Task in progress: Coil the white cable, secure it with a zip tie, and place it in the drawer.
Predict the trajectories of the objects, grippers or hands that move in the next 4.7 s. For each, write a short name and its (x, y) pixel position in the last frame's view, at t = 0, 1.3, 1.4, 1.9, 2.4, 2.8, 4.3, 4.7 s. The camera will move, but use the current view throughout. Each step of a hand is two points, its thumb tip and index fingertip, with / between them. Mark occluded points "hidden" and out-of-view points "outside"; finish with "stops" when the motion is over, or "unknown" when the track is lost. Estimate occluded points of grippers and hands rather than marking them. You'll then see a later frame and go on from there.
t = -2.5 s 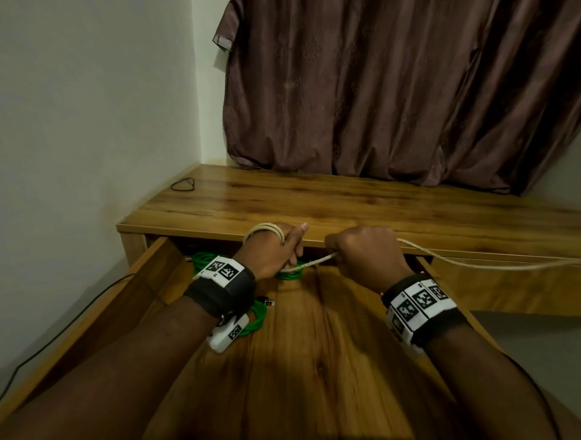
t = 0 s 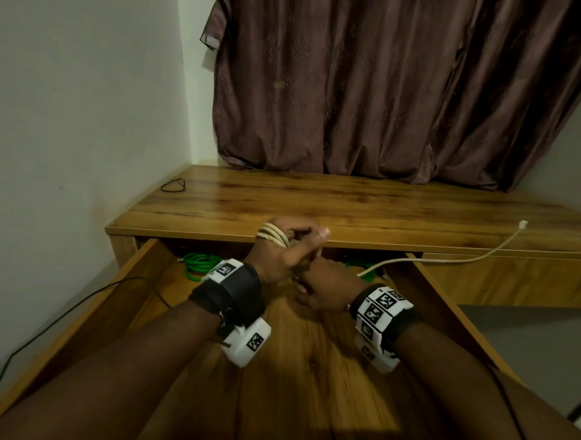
white cable: (277, 238) (302, 276) (304, 278) (338, 306) (280, 237) (252, 224) hidden hidden
left hand: (325, 231)/(316, 255) (336, 317)/(324, 323) (336, 323)/(322, 330) (377, 358)/(346, 353) (330, 231)/(327, 252) (285, 210)/(292, 228) unknown
right hand: (292, 297)/(294, 291) (344, 228)/(346, 238) (340, 231)/(343, 239) (306, 278)/(312, 278) (292, 287)/(289, 278) (316, 264)/(316, 265) unknown

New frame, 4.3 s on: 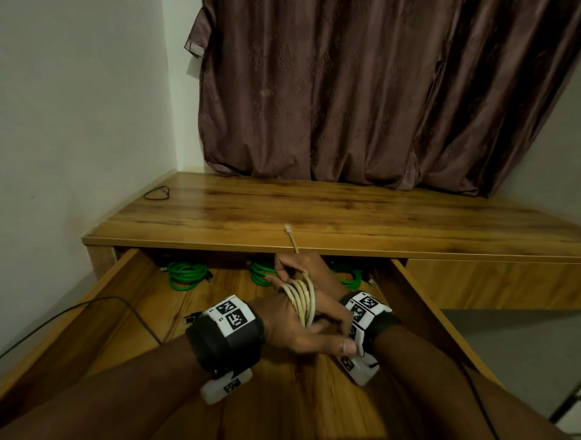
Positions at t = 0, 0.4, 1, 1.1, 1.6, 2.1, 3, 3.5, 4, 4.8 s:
white cable: hidden hidden (243, 228) (235, 222) (235, 230) (269, 264) (313, 305) (300, 285) (292, 275) (258, 243)

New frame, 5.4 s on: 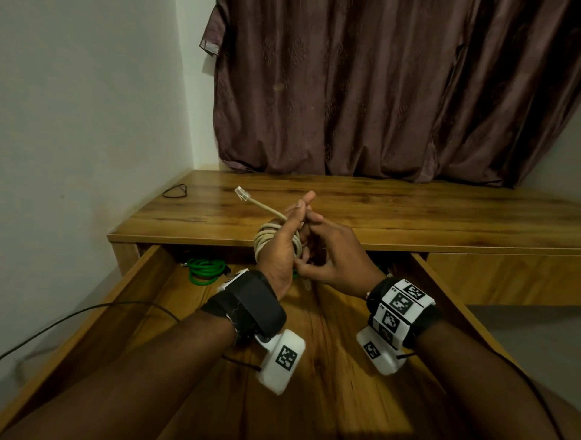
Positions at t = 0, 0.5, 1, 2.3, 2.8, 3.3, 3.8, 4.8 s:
white cable: (272, 237) (272, 230) (287, 237) (304, 266) (304, 251) (305, 263) (303, 269) (318, 260)
left hand: (302, 204)/(315, 196) (285, 192)/(294, 212) (281, 194)/(277, 226) (332, 261)/(329, 274) (306, 247)/(315, 253) (304, 248)/(310, 261) (301, 253)/(305, 262) (321, 254)/(319, 243)
right hand: (293, 263)/(299, 244) (278, 274)/(286, 243) (282, 264)/(292, 237) (311, 235)/(304, 250) (314, 231)/(305, 231) (318, 227)/(301, 259) (301, 236)/(303, 248) (329, 225)/(320, 246)

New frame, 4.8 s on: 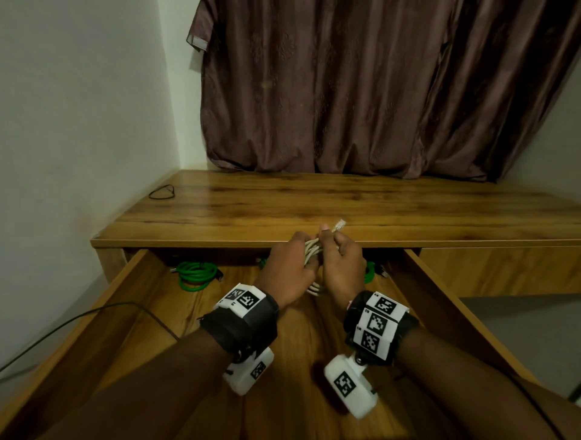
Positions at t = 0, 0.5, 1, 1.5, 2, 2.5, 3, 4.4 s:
white cable: (314, 259) (315, 262) (313, 259) (314, 272) (321, 262) (318, 266) (298, 271) (318, 299)
left hand: (317, 254)/(314, 242) (308, 246)/(301, 240) (307, 246)/(307, 232) (313, 251)/(311, 228) (315, 255)/(312, 241) (309, 257)/(318, 233) (289, 259)/(298, 239) (300, 286)/(302, 283)
right hand: (325, 224)/(316, 245) (321, 218)/(319, 230) (317, 227)/(310, 238) (316, 225)/(310, 243) (333, 226)/(339, 221) (336, 239)/(337, 239) (312, 235)/(307, 251) (327, 285)/(330, 276)

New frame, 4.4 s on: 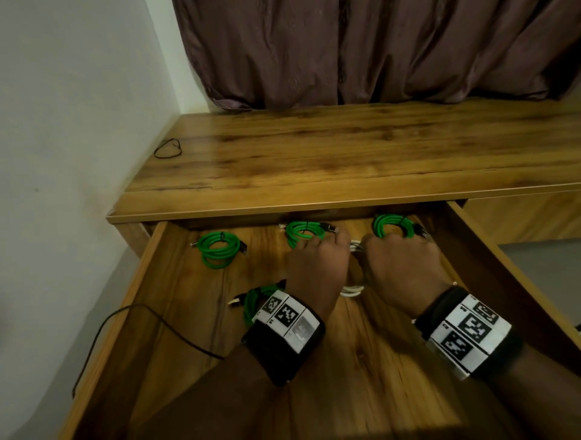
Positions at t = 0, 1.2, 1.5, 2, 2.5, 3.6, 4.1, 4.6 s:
white cable: (354, 269) (335, 266) (343, 261) (337, 260) (335, 263) (311, 235) (332, 233) (328, 236)
left hand: (333, 255)/(335, 249) (337, 254)/(333, 239) (342, 249)/(332, 241) (331, 243)/(322, 243) (334, 253)/(322, 245) (302, 223)/(290, 223) (315, 233)/(311, 218) (322, 224)/(308, 221)
right hand: (365, 256)/(367, 243) (349, 266)/(343, 242) (355, 257)/(354, 248) (337, 237)/(345, 246) (335, 231)/(334, 253) (377, 195)/(358, 219) (338, 231)/(343, 235) (342, 239)/(343, 232)

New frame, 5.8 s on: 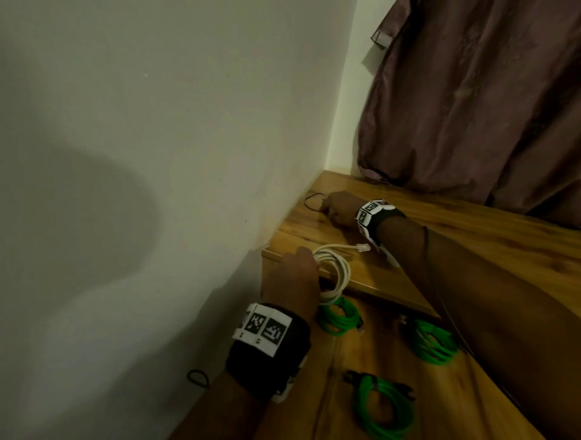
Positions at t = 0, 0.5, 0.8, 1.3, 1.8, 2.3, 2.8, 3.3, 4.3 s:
white cable: (330, 273) (360, 285) (412, 324) (436, 347) (441, 362) (438, 365) (433, 366) (429, 360) (425, 364)
black zip tie: (317, 201) (414, 220) (533, 298) (574, 336) (575, 384) (545, 338) (553, 361) (515, 422) (520, 403)
left hand: (310, 261)/(303, 263) (345, 273)/(336, 269) (401, 306)/(388, 302) (427, 332)/(410, 323) (424, 348)/(414, 339) (427, 346)/(413, 347) (417, 347)/(406, 341) (413, 343)/(407, 334) (406, 347)/(405, 335)
right hand: (331, 217)/(325, 211) (431, 222)/(436, 222) (566, 309)/(573, 320) outside (578, 369)/(566, 384) (553, 363)/(521, 348) (544, 369)/(529, 357) (517, 378)/(538, 373) (522, 386)/(502, 363)

